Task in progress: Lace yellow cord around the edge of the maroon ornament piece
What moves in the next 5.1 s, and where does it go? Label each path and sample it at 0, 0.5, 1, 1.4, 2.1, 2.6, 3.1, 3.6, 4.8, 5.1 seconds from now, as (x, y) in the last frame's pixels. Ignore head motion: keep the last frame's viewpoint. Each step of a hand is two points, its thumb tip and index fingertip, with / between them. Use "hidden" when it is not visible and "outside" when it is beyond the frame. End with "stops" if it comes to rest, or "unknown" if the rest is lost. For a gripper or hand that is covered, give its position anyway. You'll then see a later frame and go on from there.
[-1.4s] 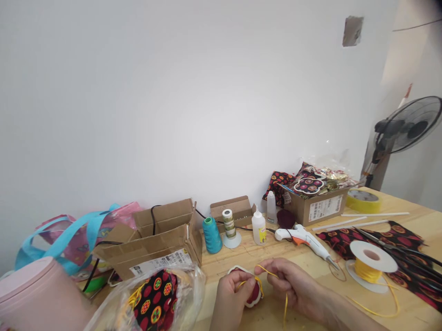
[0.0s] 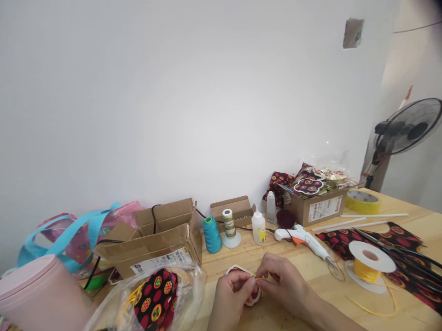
right hand: (260, 280)/(257, 282) (258, 281)/(256, 283) (258, 281)/(252, 281) (258, 277)/(251, 282) (257, 277)/(259, 283) (275, 257)/(277, 262) (258, 284)/(257, 280) (263, 281)/(260, 283) (266, 275)/(262, 281) (269, 270)/(264, 276)

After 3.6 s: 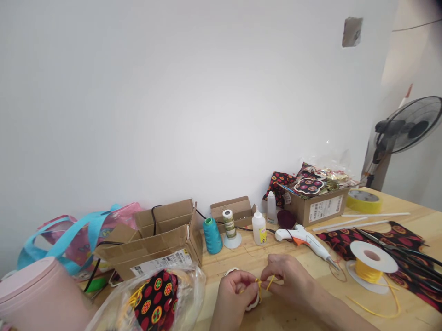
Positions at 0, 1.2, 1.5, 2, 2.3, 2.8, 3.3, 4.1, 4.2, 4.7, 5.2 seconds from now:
right hand: (264, 282)/(261, 284) (267, 276)/(262, 281) (270, 271)/(265, 276) (258, 283)/(256, 283) (257, 278)/(253, 282) (259, 275)/(253, 287) (260, 271)/(258, 282) (260, 275)/(256, 285) stops

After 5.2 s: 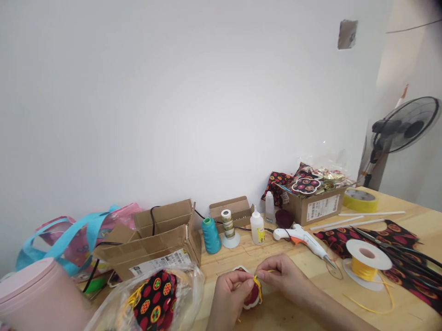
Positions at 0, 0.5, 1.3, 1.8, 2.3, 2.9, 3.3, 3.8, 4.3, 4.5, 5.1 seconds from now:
maroon ornament with white scalloped edge: (250, 291) (248, 289) (248, 288) (253, 292) (251, 292) (248, 285) (243, 283) (246, 285) stops
right hand: (255, 273)/(253, 279) (254, 277)/(254, 285) (255, 277)/(253, 282) (254, 270)/(257, 279) (254, 274)/(254, 284) (255, 272)/(256, 282) (259, 264)/(258, 279) (252, 276)/(247, 275) (258, 278)/(249, 276) stops

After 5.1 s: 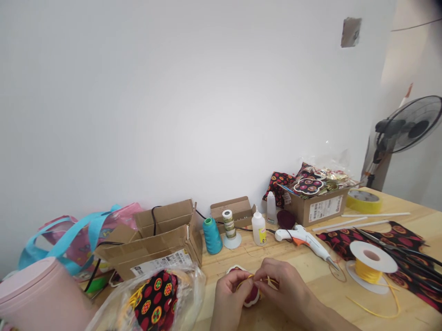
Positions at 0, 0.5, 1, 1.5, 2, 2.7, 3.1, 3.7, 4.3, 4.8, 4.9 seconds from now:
maroon ornament with white scalloped edge: (248, 288) (249, 289) (250, 292) (256, 297) (253, 297) (250, 295) (248, 294) (249, 292) (254, 297) (250, 295) (250, 294)
length of yellow cord: (253, 276) (252, 277) (254, 280) (259, 285) (257, 285) (256, 278) (257, 281) (258, 278) (260, 273) stops
left hand: (255, 278)/(258, 281) (253, 277)/(249, 264) (258, 281)/(252, 267) (263, 290)/(255, 270) (254, 284)/(249, 273) (257, 278)/(257, 287) (258, 281)/(260, 291) (261, 281)/(261, 289) (262, 278)/(262, 289) (261, 276)/(257, 283) (259, 275)/(255, 281)
right hand: (260, 281)/(254, 286) (260, 279)/(253, 282) (261, 280)/(256, 285) (269, 293)/(264, 292) (279, 285)/(290, 299) (257, 278)/(255, 287) (256, 275)/(258, 287) (261, 264)/(262, 274) (269, 248)/(275, 263) stops

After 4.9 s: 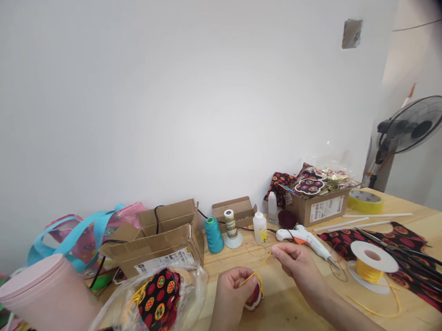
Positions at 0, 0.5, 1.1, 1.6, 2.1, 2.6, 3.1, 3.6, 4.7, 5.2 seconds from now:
maroon ornament with white scalloped edge: (251, 291) (251, 292) (255, 295) (254, 294) (254, 294) (252, 295) stops
length of yellow cord: (260, 269) (255, 274) (258, 278) stops
left hand: (260, 273)/(257, 279) (258, 275)/(255, 279) (259, 273)/(262, 285) (260, 273)/(262, 288) (262, 278)/(261, 281) (262, 277)/(261, 282) (260, 277)/(259, 282) (264, 279)/(261, 287) (258, 277)/(256, 284) (256, 272)/(257, 285)
right hand: (271, 247)/(276, 261) (266, 261)/(260, 253) (259, 271)/(254, 280) (262, 271)/(257, 282) (260, 268)/(259, 278) (260, 270)/(260, 278) (260, 270)/(261, 279) (260, 277)/(261, 285) (256, 275)/(257, 283) (258, 278)/(259, 289)

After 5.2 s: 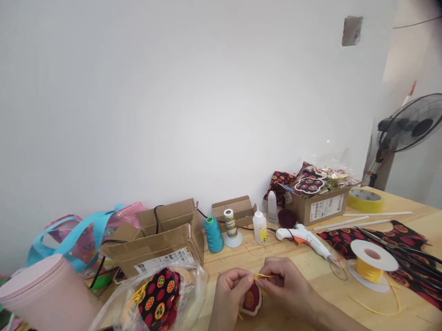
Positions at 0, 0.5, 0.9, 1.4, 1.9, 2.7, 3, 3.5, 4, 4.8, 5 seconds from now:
right hand: (258, 277)/(258, 288) (258, 280)/(264, 287) (258, 272)/(264, 281) (258, 274)/(263, 280) (258, 270)/(264, 278) (257, 277)/(261, 280) (258, 279)/(261, 283) (260, 279)/(261, 282) (261, 270)/(262, 275) (261, 270)/(255, 273) (257, 276)/(253, 273)

